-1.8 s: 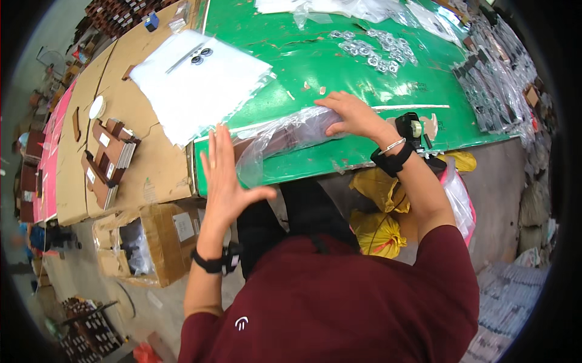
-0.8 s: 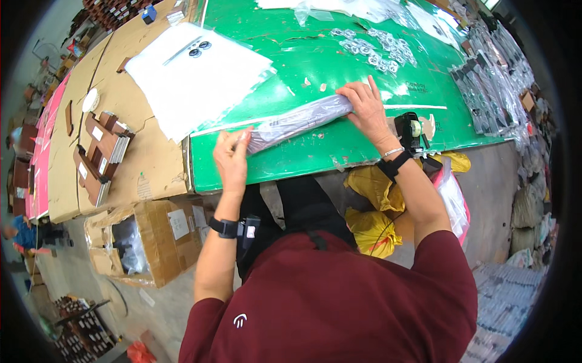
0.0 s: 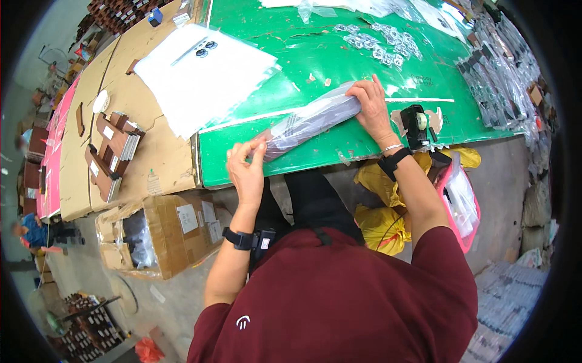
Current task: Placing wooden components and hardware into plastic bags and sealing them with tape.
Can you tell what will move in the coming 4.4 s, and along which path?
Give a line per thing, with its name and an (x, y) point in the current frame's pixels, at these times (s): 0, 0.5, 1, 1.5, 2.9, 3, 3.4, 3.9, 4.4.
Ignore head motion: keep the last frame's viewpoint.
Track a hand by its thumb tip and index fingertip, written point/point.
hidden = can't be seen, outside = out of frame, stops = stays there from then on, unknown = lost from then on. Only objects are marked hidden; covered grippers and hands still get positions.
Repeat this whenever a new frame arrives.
wooden parts wrapped in clear plastic bag: (309, 123) (324, 122) (326, 120) (328, 120) (328, 119) (327, 121) (335, 130) (331, 123) (332, 110)
left hand: (263, 144)/(262, 141) (275, 158)/(276, 154) (280, 157)/(280, 152) (280, 157)/(280, 151) (294, 156)/(295, 141) (294, 156)/(296, 142) (288, 152)/(293, 141) (276, 142)/(285, 138) (302, 130)/(289, 99)
right hand: (357, 106)/(349, 91) (418, 142)/(432, 132) (418, 126)/(427, 123) (424, 155)/(424, 154) (301, 147)/(308, 146) (301, 153)/(309, 148) (307, 168)/(316, 162) (298, 160)/(314, 160) (290, 149)/(301, 145)

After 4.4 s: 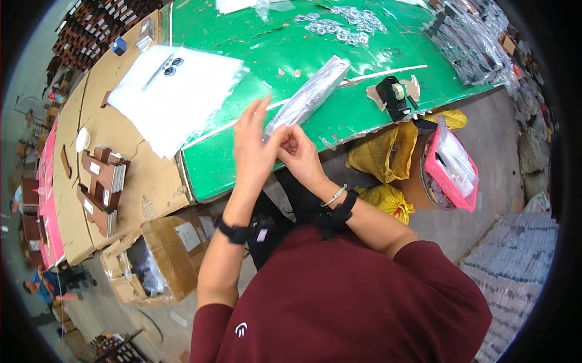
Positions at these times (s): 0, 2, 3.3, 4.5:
wooden parts wrapped in clear plastic bag: (305, 100) (270, 94) (291, 122) (284, 107)
left hand: (279, 126)/(259, 99) (269, 90)/(266, 94) (307, 109)/(298, 102) (283, 94)/(283, 94)
right hand: (271, 148)/(281, 141) (394, 117)/(395, 120) (311, 102)/(313, 105) (297, 106)/(309, 102)

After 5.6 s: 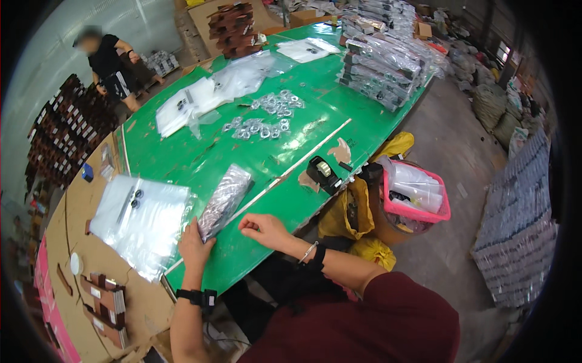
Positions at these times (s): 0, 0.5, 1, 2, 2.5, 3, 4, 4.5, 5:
wooden parts wrapped in clear plastic bag: (223, 202) (226, 225) (269, 222) (366, 110) hidden hidden hidden hidden hidden
thin translucent printed plastic sheet: hidden hidden hidden hidden hidden (171, 354) outside (141, 357) (157, 347)
left hand: (214, 241)/(193, 215) (222, 266)/(222, 253) (256, 261)/(251, 241) (335, 193)/(316, 153) (235, 262)/(224, 249) outside/(158, 361) outside outside (127, 353)/(116, 340)
right hand: (243, 232)/(243, 227) (255, 240)/(240, 222) (303, 224)/(278, 194) (369, 126)/(379, 104) unknown

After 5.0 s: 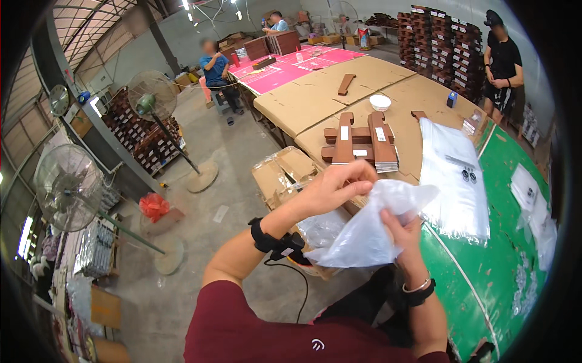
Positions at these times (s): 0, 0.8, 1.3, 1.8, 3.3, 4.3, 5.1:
thin translucent printed plastic sheet: (371, 225) (424, 248) (440, 258) (454, 272) (464, 271) stops
brown wooden piece with white label: (382, 141) (382, 141) (382, 141) (382, 141) (382, 141) (382, 141) (361, 134)
left hand: (370, 192)/(374, 176) (396, 255)/(402, 219) (420, 231)/(417, 234) (438, 284)/(453, 269) (353, 307)/(364, 302) (406, 340)/(402, 339) (375, 150)/(358, 160)
right hand: (379, 217)/(381, 200) (437, 240)/(440, 239) (461, 267)/(452, 275) (463, 288)/(462, 291) (475, 301)/(481, 289) (482, 337)/(488, 328) (457, 287)/(459, 280)

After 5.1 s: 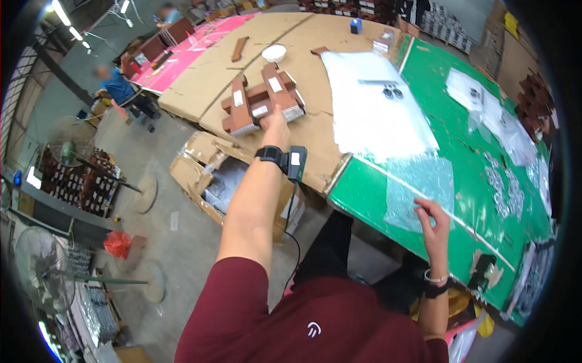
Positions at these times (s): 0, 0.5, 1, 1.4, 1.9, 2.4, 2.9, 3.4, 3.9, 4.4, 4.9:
thin translucent printed plastic sheet: (419, 192) (419, 192) (419, 192) (419, 192) (419, 192) (419, 192) (445, 207) (438, 206) (436, 220) (438, 196) (466, 208)
brown wooden piece with white label: (281, 92) (299, 96) (356, 95) (420, 152) (428, 181) (467, 209) (487, 188) (434, 219) (461, 187) (451, 193) (500, 196)
brown wooden piece with white label: (282, 96) (300, 100) (361, 101) (422, 156) (429, 185) (467, 212) (483, 191) (430, 224) stops
left hand: (298, 103)/(286, 118) (294, 108)/(298, 113) (337, 138)/(342, 143) (375, 195)/(380, 191) (380, 213)/(383, 209) (409, 238)/(425, 211) (410, 227)/(422, 219) (398, 243)/(408, 238) (431, 200)/(433, 191) (406, 157)/(407, 148) (439, 213)/(443, 207)
right hand: (428, 217)/(427, 209) (413, 211)/(411, 206) (405, 147)/(408, 127) (447, 129)/(459, 112) (464, 168)/(472, 158) (459, 203)/(466, 198) (469, 216)/(498, 185) (427, 239)/(439, 211) (450, 232)/(472, 198) (441, 230)/(461, 200) (475, 222)/(499, 203)

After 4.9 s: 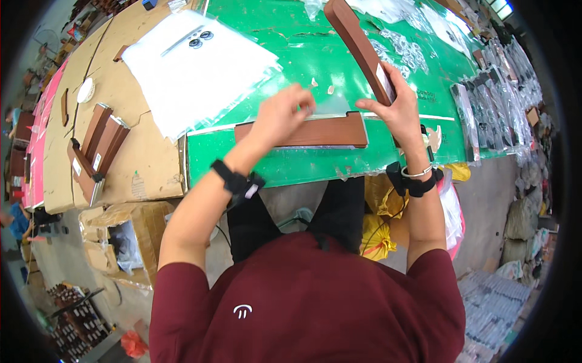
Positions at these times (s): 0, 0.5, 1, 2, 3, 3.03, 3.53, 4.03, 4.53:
thin translucent printed plastic sheet: (318, 111) (248, 166) (248, 166) (248, 166) (248, 166) (248, 166) (248, 166) (248, 166) (263, 145)
brown wooden piece with white label: (366, 59) (296, 131) (276, 135) (279, 137) (283, 141) (283, 141) (283, 141) (283, 141) (286, 149)
brown wooden piece with white label: (303, 132) (303, 132) (279, 142) (285, 141) (285, 148) (285, 148) (285, 148) (285, 148) (283, 139)
clear plastic bag with black logos: hidden hidden hidden (190, 64) (200, 83) (200, 84) (197, 125) (204, 136) (161, 134)
left hand: (306, 118)/(305, 109) (295, 182)/(305, 170) (226, 134)/(204, 119) (234, 78)/(230, 74) (181, 80)/(179, 85) (181, 81)/(179, 86) (175, 137)/(166, 119) (162, 156)/(164, 145) (133, 158)/(129, 149)
right hand: (353, 103)/(373, 63) (310, 154)/(297, 112) (293, 155)/(273, 115) (308, 127)/(299, 101) (209, 118)/(221, 102) (209, 119)/(217, 105) (208, 115)/(225, 122) (252, 111)/(254, 109) (314, 156)/(311, 124)

